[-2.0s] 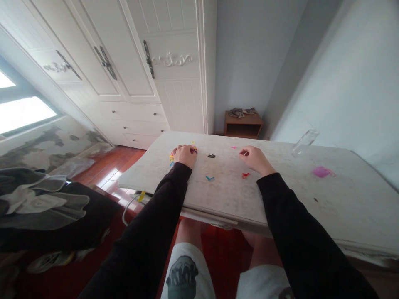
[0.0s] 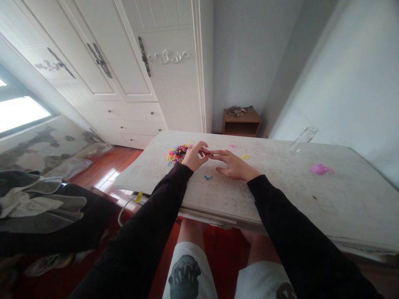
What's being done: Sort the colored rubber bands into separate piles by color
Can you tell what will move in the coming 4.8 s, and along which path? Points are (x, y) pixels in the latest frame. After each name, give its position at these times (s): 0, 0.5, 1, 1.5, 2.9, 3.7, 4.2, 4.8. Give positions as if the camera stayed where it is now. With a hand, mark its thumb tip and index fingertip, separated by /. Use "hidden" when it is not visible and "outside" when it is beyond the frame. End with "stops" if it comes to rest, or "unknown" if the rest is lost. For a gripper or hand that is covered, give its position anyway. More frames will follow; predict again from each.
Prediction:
red rubber band: (208, 154) (210, 153) (222, 149) (237, 164) (244, 173) (244, 173) (244, 173) hidden
blue rubber band: hidden hidden hidden hidden hidden (191, 149) (193, 146) (199, 152)
pink rubber band: hidden hidden hidden hidden hidden (194, 149) (198, 153) (201, 155)
left hand: (207, 156)/(207, 149) (207, 156)/(207, 148) (208, 154)/(209, 150) (204, 152)/(205, 149) (191, 153)/(193, 151) (193, 149)/(193, 147) (195, 148)/(194, 146) (199, 155)/(200, 152)
right hand: (218, 169)/(207, 159) (217, 165)/(208, 155) (227, 153)/(221, 152) (238, 150)/(240, 162) (238, 153)/(241, 162) stops

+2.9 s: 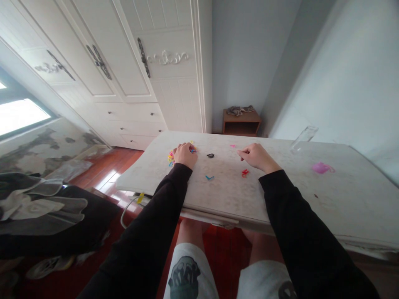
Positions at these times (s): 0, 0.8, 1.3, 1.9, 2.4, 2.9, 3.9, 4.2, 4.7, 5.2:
blue rubber band: hidden (191, 149) (194, 147) (200, 153) (191, 148) (201, 148) (210, 155) (213, 167) (209, 175) (209, 178)
pink rubber band: hidden (194, 150) (199, 153) (202, 155) (192, 150) (199, 149) (219, 153) (224, 149) stops
left hand: (192, 153)/(194, 151) (193, 149)/(194, 147) (196, 149)/(194, 146) (200, 156)/(201, 153) (191, 153)/(193, 149) (202, 149)/(199, 147) (215, 158)/(207, 155) (216, 169)/(214, 168) (211, 174)/(214, 176) (211, 168)/(213, 168)
right hand: (239, 152)/(242, 161) (237, 153)/(241, 162) (237, 153)/(240, 162) (236, 153)/(240, 163) (236, 154)/(239, 163) (233, 153)/(236, 161) (224, 160)/(217, 155) (228, 155)/(222, 151) (228, 155)/(223, 152) (231, 153)/(225, 150)

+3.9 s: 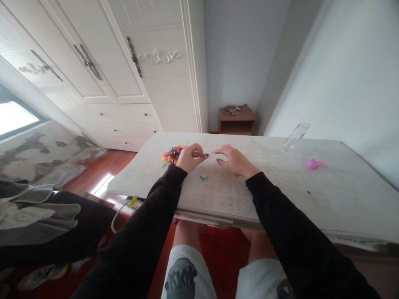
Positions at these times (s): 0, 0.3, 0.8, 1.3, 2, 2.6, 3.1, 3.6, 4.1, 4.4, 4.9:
blue rubber band: (204, 155) (207, 167) (204, 175) (203, 178) (203, 178) (203, 178) hidden hidden hidden hidden hidden
pink rubber band: (213, 153) (218, 149) (218, 149) (220, 148) (226, 144) stops
left hand: (209, 158)/(201, 155) (210, 169)/(209, 168) (205, 174)/(208, 176) (205, 168)/(207, 168) (202, 162)/(202, 164) (200, 159)/(199, 161) (184, 154)/(186, 150) (186, 152)/(187, 153) (183, 148)/(185, 148) (185, 148)/(184, 146) (186, 149)/(186, 146)
right hand: (218, 160)/(211, 154) (222, 155)/(216, 151) (222, 154)/(217, 151) (225, 153)/(219, 149) (228, 153)/(224, 145) (230, 150)/(228, 146) (232, 147)/(230, 145) (232, 148)/(230, 146) stops

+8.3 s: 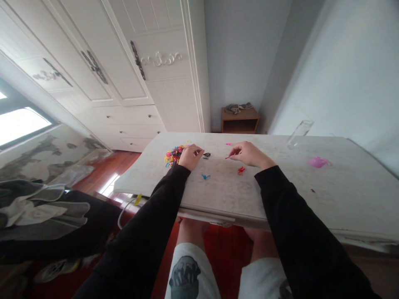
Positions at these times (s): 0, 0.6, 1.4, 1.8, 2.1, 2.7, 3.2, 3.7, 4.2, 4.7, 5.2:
red rubber band: (227, 158) (240, 170) (241, 170) (241, 170) hidden hidden hidden hidden hidden hidden hidden
red rubber band: hidden hidden hidden hidden hidden (192, 149) (203, 153) (209, 151) (230, 141) stops
pink rubber band: hidden hidden hidden hidden hidden (192, 149) (203, 153) (209, 151) (229, 140) stops
left hand: (202, 151)/(202, 155) (203, 160)/(205, 161) (190, 152)/(192, 151) (183, 153)/(182, 154) (179, 148)/(182, 148) (193, 146)/(194, 145) (205, 155)/(202, 148) (211, 151)/(211, 151) (232, 139)/(231, 138) (229, 140)/(228, 141) (229, 137)/(223, 141)
right hand: (230, 158)/(230, 159) (240, 170)/(238, 167) (237, 158)/(235, 159) (237, 158)/(235, 159) (236, 157)/(235, 159) (233, 158)/(232, 160) (220, 164)/(211, 156) (219, 157)/(215, 152) (229, 139)/(231, 140) (225, 141)/(225, 139) (225, 143)/(227, 144)

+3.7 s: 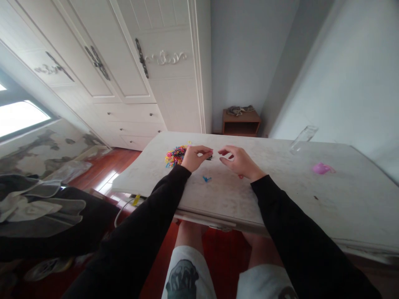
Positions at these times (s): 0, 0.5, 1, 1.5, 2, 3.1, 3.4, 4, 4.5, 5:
red rubber band: (211, 153) (233, 144) (230, 143) (231, 145) (241, 139) (242, 141) (241, 164) (242, 174) (242, 174) hidden
pink rubber band: (211, 153) (232, 142) (229, 142) (230, 144) (225, 144) (229, 146) (230, 146) (230, 146) (230, 146) hidden
left hand: (214, 152)/(213, 153) (235, 142)/(234, 140) (233, 142)/(231, 143) (232, 139)/(226, 143) (225, 146)/(223, 143) (225, 149)/(230, 145) (220, 143)/(222, 143) (219, 148)/(221, 147) (193, 137)/(195, 137) (189, 143)/(192, 141)
right hand: (221, 159)/(217, 154) (232, 141)/(234, 142) (228, 143)/(228, 141) (227, 145)/(230, 147) (238, 140)/(239, 142) (240, 143)/(240, 143) (245, 165)/(242, 166) (244, 169)/(241, 170) (235, 156)/(235, 160) (259, 135)/(257, 140)

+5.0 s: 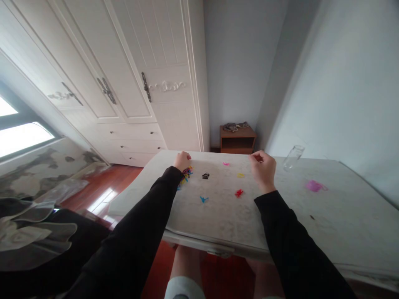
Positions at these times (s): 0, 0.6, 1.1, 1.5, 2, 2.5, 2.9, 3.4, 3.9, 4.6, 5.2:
yellow rubber band: (190, 160) (215, 164) (221, 168) (228, 171) (240, 169) (241, 169) (240, 175) (240, 175) hidden hidden hidden
blue rubber band: hidden hidden hidden hidden hidden hidden hidden (192, 161) (205, 197) (205, 201) (205, 201)
left hand: (188, 162)/(190, 159) (216, 164)/(215, 159) (223, 170)/(221, 165) (212, 163)/(211, 160) (186, 165)/(188, 164) (188, 166)/(187, 165) (186, 165)/(187, 163) (193, 160)/(192, 155) (206, 199)/(217, 191) (194, 155)/(193, 157) (190, 166)/(192, 165)
right hand: (251, 156)/(250, 160) (230, 165)/(231, 168) (219, 170)/(223, 170) (224, 169)/(228, 168) (242, 169)/(240, 170) (243, 169)/(240, 170) (244, 169)/(241, 169) (243, 171)/(240, 171) (237, 169)/(236, 172) stops

